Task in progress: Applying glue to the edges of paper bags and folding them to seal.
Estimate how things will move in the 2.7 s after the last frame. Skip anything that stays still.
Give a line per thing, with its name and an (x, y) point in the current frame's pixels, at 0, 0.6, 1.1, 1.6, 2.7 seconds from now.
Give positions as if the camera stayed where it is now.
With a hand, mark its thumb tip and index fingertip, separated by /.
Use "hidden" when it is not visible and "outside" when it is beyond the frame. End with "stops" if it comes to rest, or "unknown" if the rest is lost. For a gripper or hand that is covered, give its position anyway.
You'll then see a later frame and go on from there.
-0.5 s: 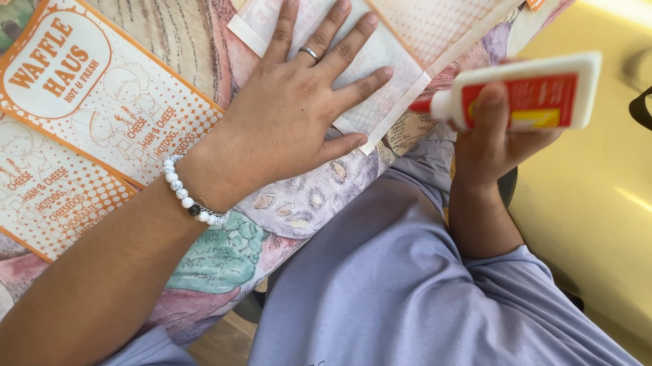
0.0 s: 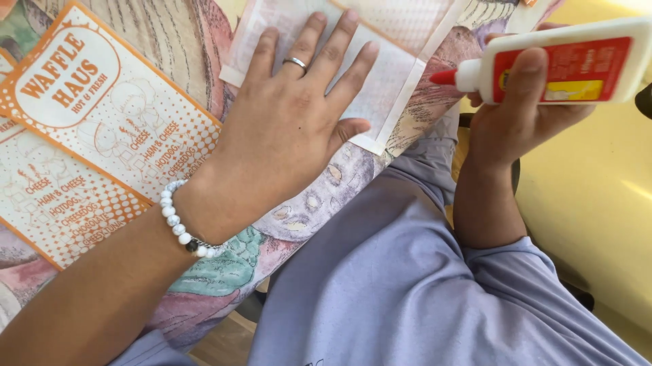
white glue bottle with red label: (550, 65) (544, 43) (595, 52) (580, 63) (415, 136)
unfolded white paper bag: (357, 36) (356, 26) (334, 38) (341, 25) (329, 27)
left hand: (372, 127)/(372, 48) (350, 120)/(365, 57) (338, 123)/(370, 76) (332, 111)/(362, 60) (327, 133)/(348, 59)
right hand: (533, 49)/(549, 42) (522, 29)/(560, 16) (601, 36)/(599, 22) (564, 46)/(582, 40) (380, 129)/(421, 96)

